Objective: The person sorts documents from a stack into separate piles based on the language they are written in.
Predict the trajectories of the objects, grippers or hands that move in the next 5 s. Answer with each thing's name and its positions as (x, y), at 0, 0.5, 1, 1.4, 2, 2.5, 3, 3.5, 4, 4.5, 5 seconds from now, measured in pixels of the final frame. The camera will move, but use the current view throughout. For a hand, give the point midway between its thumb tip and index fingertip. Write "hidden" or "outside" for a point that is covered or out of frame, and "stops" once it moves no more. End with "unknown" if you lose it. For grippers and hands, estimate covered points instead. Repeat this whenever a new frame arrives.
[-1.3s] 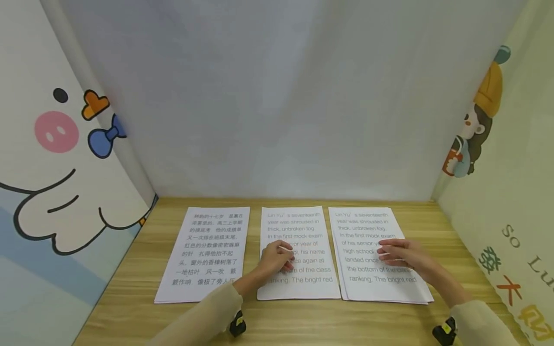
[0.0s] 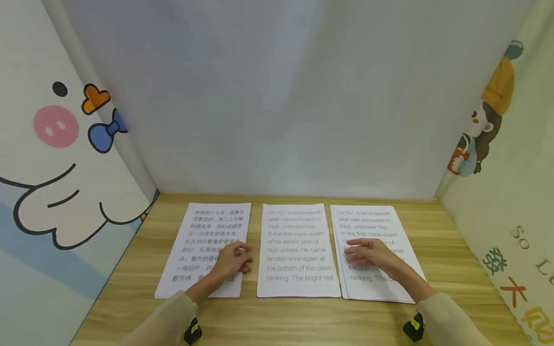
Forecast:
white sheet with English text: (296, 247) (296, 247) (296, 248) (296, 246) (296, 245) (296, 241) (300, 236) (302, 235) (303, 238) (305, 242) (315, 240)
left hand: (250, 247) (252, 248) (257, 248) (260, 249) (260, 246) (259, 243) (259, 243) (261, 244) (264, 247) (265, 245) (274, 241)
right hand: (342, 241) (331, 241) (326, 242) (324, 245) (325, 244) (326, 243) (329, 243) (332, 243) (332, 239) (335, 239) (343, 242)

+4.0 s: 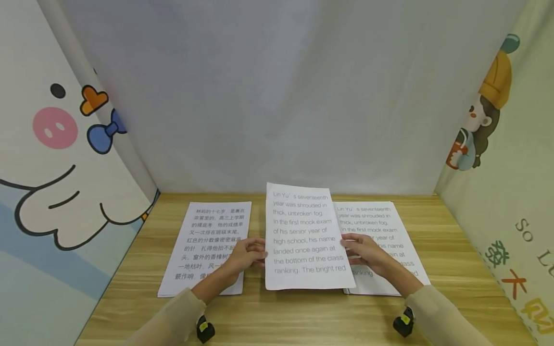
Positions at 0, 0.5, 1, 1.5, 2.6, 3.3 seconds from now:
white sheet with English text: (304, 235) (306, 239) (316, 237) (331, 238) (369, 234) (380, 236)
left hand: (265, 244) (267, 243) (276, 239) (290, 238) (327, 232) (337, 236)
right hand: (332, 236) (336, 235) (344, 238) (358, 238) (397, 234) (402, 238)

